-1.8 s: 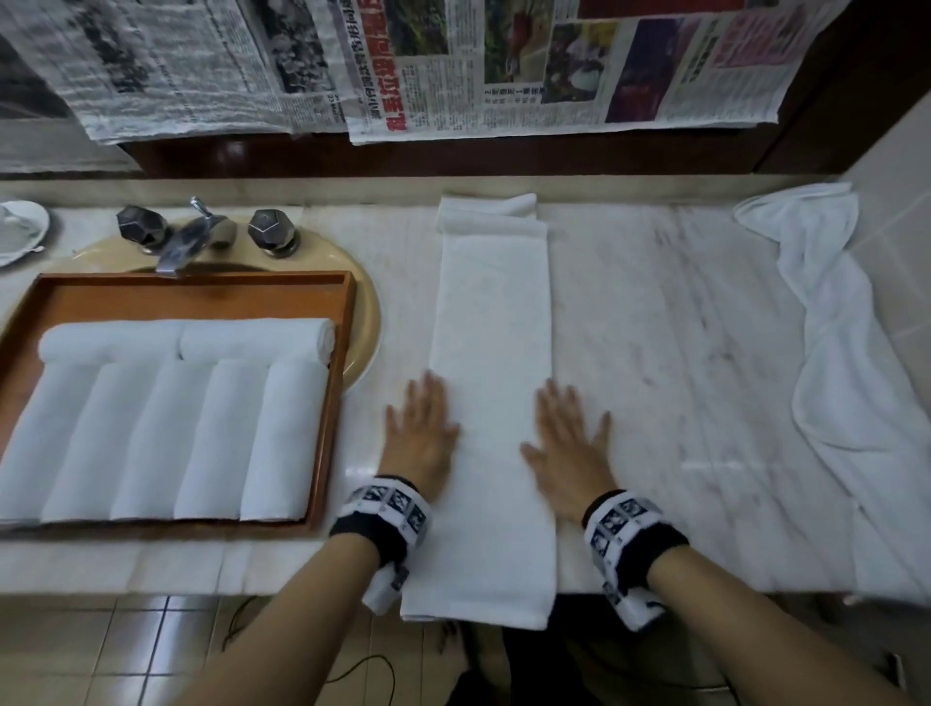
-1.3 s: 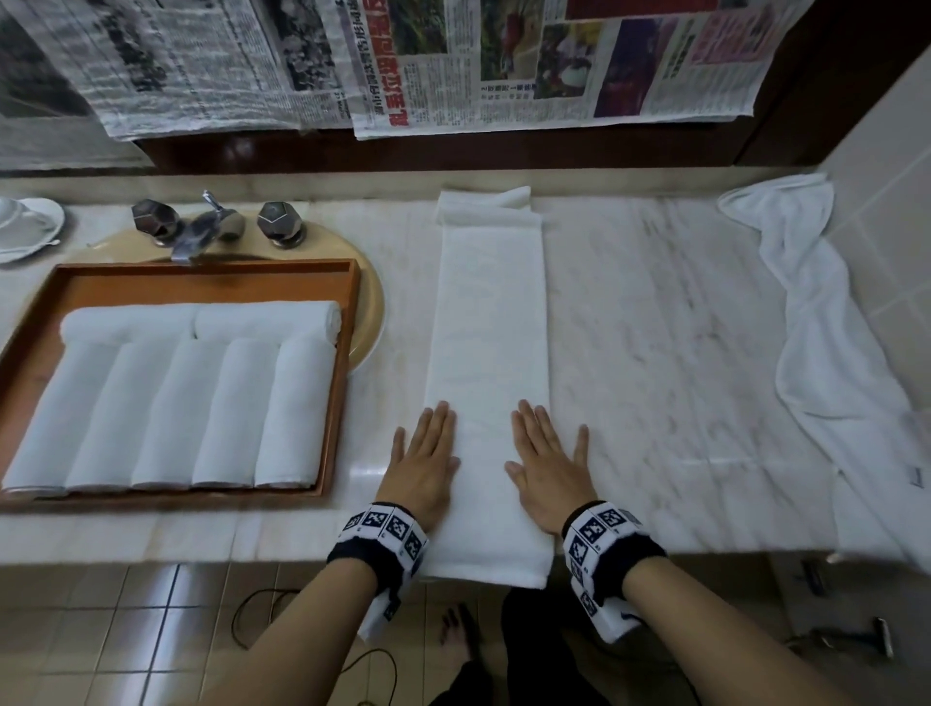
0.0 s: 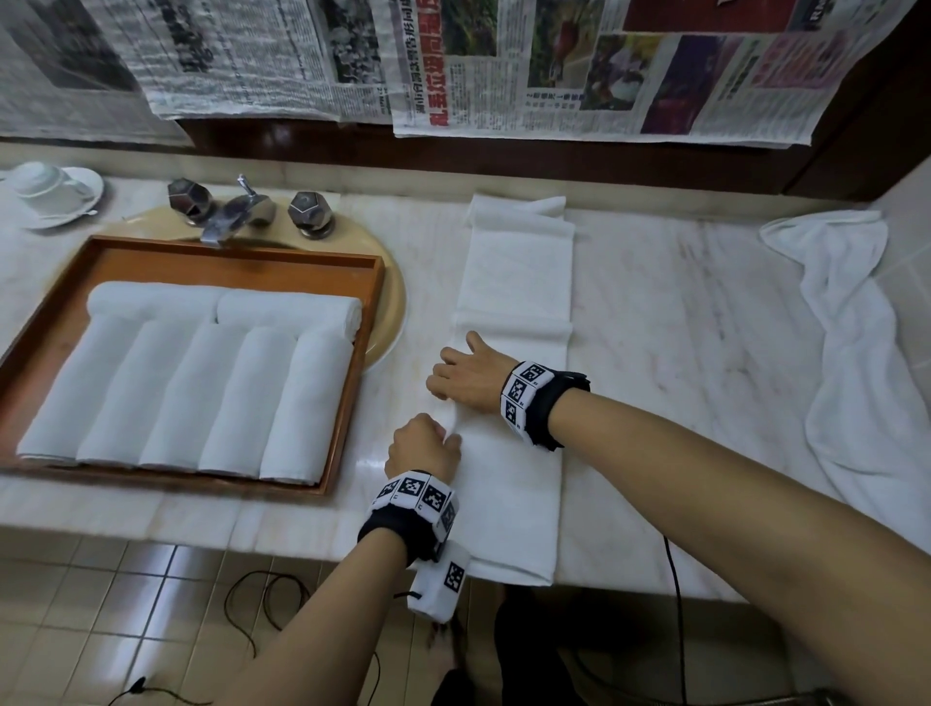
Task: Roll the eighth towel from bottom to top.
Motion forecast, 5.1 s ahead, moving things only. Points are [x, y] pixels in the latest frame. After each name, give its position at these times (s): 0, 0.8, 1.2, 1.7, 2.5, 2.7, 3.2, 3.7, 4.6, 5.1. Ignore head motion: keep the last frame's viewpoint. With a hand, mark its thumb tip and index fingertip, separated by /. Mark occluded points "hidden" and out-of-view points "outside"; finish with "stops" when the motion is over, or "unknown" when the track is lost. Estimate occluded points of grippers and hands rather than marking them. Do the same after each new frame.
white towel: [512, 371] [509, 366] [511, 375] [503, 388] [510, 366] [508, 369] [509, 376] [510, 373] stops
left hand: [451, 435]/[442, 435] [434, 442]/[427, 454] [435, 442]/[417, 439] [484, 394]/[475, 352] [490, 492]/[489, 440] [448, 499]/[451, 446] [456, 531]/[457, 519] [445, 507]/[448, 509] [459, 508]/[458, 493] [457, 494]/[454, 494]
right hand: [458, 374]/[446, 383] [445, 377]/[437, 375] [458, 386]/[435, 365] [531, 383]/[547, 343] [502, 497]/[514, 442] [532, 507]/[545, 451] [541, 542]/[538, 528] [560, 519]/[561, 520] [553, 521]/[546, 509] [563, 507]/[561, 503]

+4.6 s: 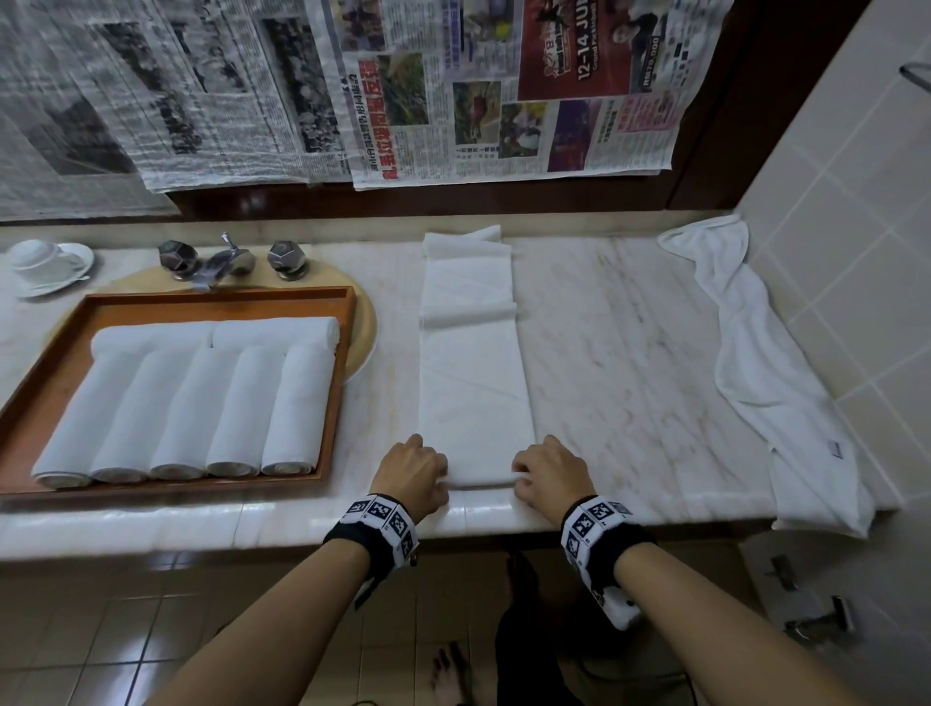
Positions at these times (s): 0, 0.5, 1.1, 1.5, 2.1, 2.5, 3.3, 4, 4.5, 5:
left hand: [441, 477]/[439, 468] [438, 466]/[435, 467] [450, 469]/[441, 464] [443, 461]/[443, 450] [457, 465]/[448, 455] [451, 465]/[444, 456] [463, 463]/[454, 450] [463, 454]/[464, 449] [468, 454]/[476, 452] [468, 453]/[477, 447]
right hand: [521, 473]/[515, 468] [528, 463]/[526, 461] [516, 470]/[511, 463] [524, 462]/[517, 459] [508, 485]/[511, 473] [510, 460]/[502, 452] [505, 492]/[496, 469] [498, 479]/[488, 461] [502, 477]/[486, 452] [509, 463]/[492, 449]

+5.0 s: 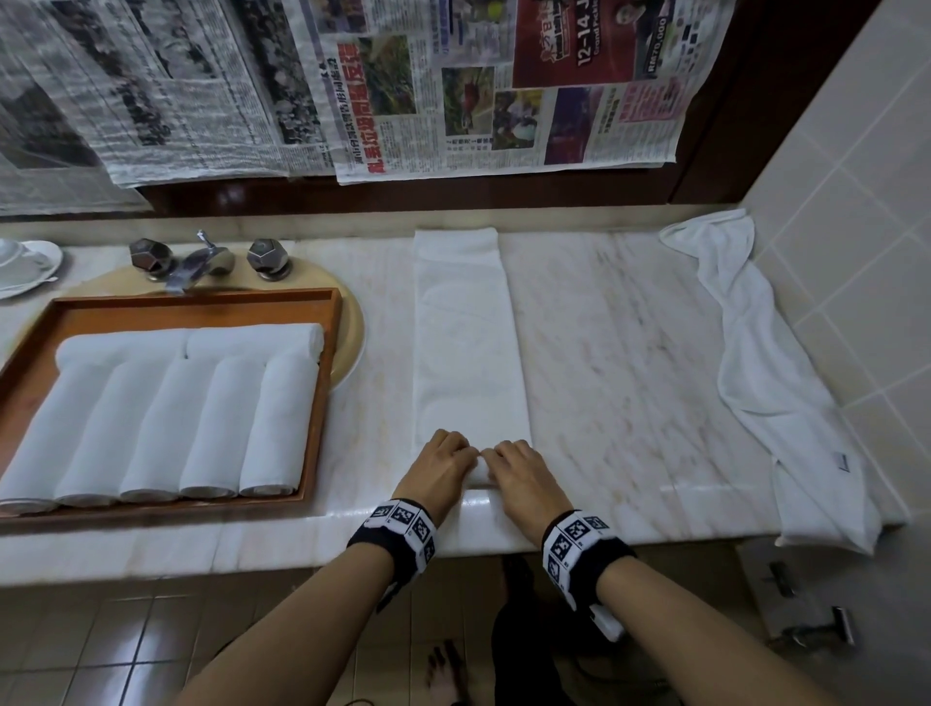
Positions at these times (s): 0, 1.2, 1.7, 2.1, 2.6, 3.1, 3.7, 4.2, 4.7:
white towel: [468, 360] [469, 357] [467, 359] [466, 363] [464, 363] [466, 374] [467, 381] [466, 390] [470, 398]
left hand: [460, 469]/[469, 462] [460, 476]/[475, 450] [459, 478]/[474, 449] [453, 455]/[472, 433] [452, 459]/[470, 435] [443, 476]/[463, 442] [454, 455]/[471, 433] [450, 474]/[467, 450] [448, 467]/[472, 440]
right hand: [502, 479]/[485, 464] [505, 452]/[489, 439] [505, 458]/[478, 433] [502, 462]/[485, 441] [500, 472]/[484, 439] [506, 462]/[487, 439] [505, 471]/[492, 448] [502, 467]/[491, 445] [498, 453]/[488, 436]

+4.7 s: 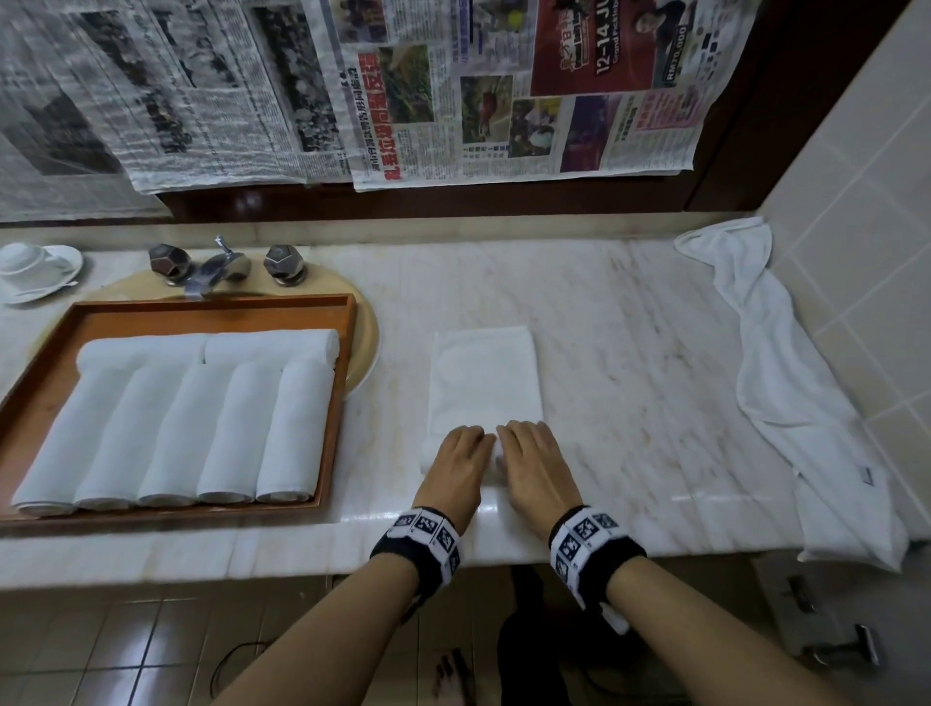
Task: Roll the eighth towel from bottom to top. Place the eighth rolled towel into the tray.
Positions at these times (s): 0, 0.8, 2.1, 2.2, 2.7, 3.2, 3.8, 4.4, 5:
white towel: [486, 405] [483, 409] [490, 423] [488, 426] [497, 409] [483, 384] [270, 282] [287, 310] [283, 307]
left hand: [464, 475]/[488, 447] [463, 463]/[483, 423] [457, 451]/[477, 422] [465, 473]/[474, 416] [481, 446]/[476, 386] [463, 407]/[463, 374] [284, 317]/[281, 274] [307, 324]/[307, 311] [298, 296]/[292, 304]
right hand: [514, 461]/[504, 443] [505, 454]/[495, 432] [516, 444]/[497, 414] [506, 430]/[494, 409] [507, 445]/[507, 374] [483, 420]/[495, 383] [300, 363]/[327, 333] [281, 375]/[323, 354] [279, 376]/[315, 359]

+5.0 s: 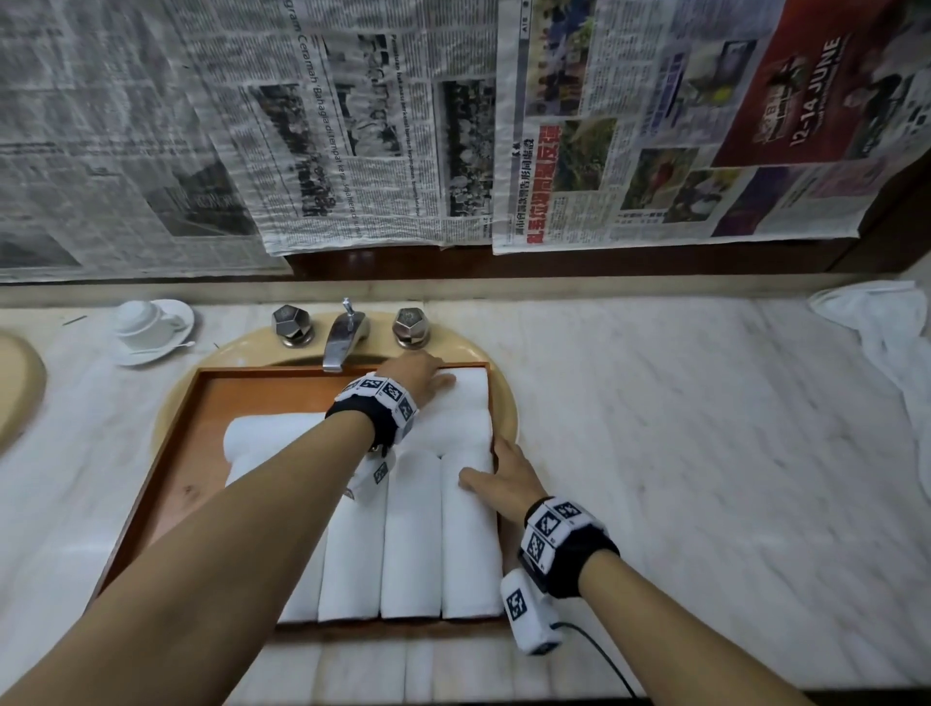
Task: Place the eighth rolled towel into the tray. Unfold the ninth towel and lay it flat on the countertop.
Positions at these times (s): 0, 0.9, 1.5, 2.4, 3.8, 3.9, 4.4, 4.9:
white towel with small label: [890, 335] [890, 335] outside outside [690, 488] [679, 494] [639, 477] [639, 477]
left hand: [452, 375]/[438, 380] outside outside unknown
right hand: [458, 476]/[473, 444] outside outside unknown

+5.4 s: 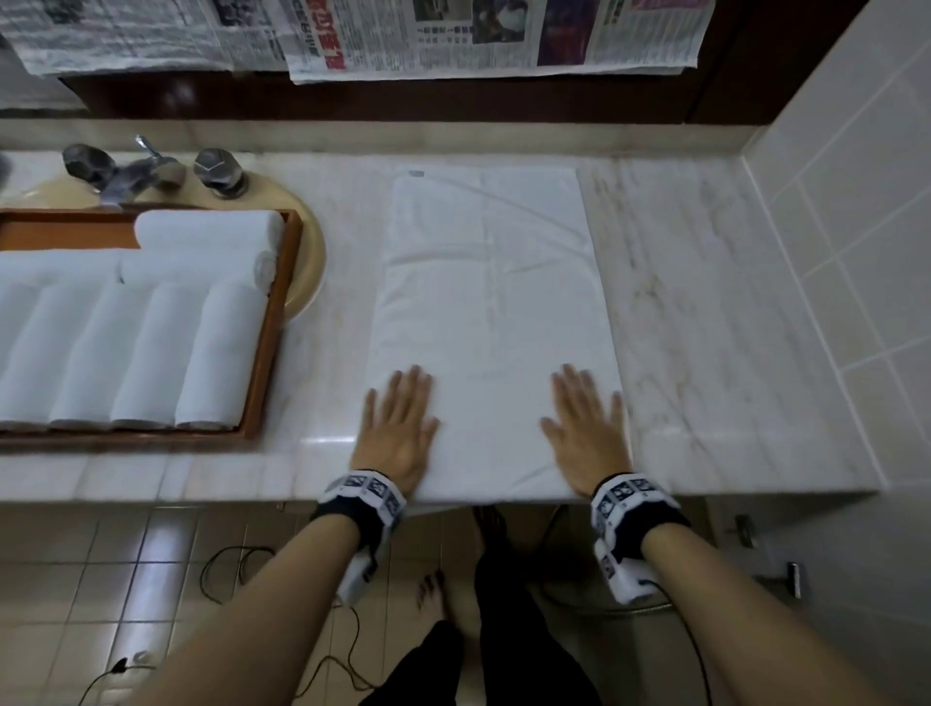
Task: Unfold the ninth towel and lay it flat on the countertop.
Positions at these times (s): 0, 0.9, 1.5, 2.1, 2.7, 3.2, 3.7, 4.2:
left hand: [425, 416]/[415, 374] [411, 335]/[383, 310] [493, 250]/[481, 232] [446, 188]/[421, 186] [445, 183]/[440, 168] [481, 227]/[471, 204] [488, 324]/[484, 294] [421, 374]/[407, 344]
right hand: [554, 416]/[568, 376] [561, 339]/[589, 310] [502, 262]/[508, 233] [553, 215]/[577, 193] [529, 197]/[534, 173] [500, 250]/[502, 216] [499, 336]/[504, 298] [563, 383]/[584, 348]

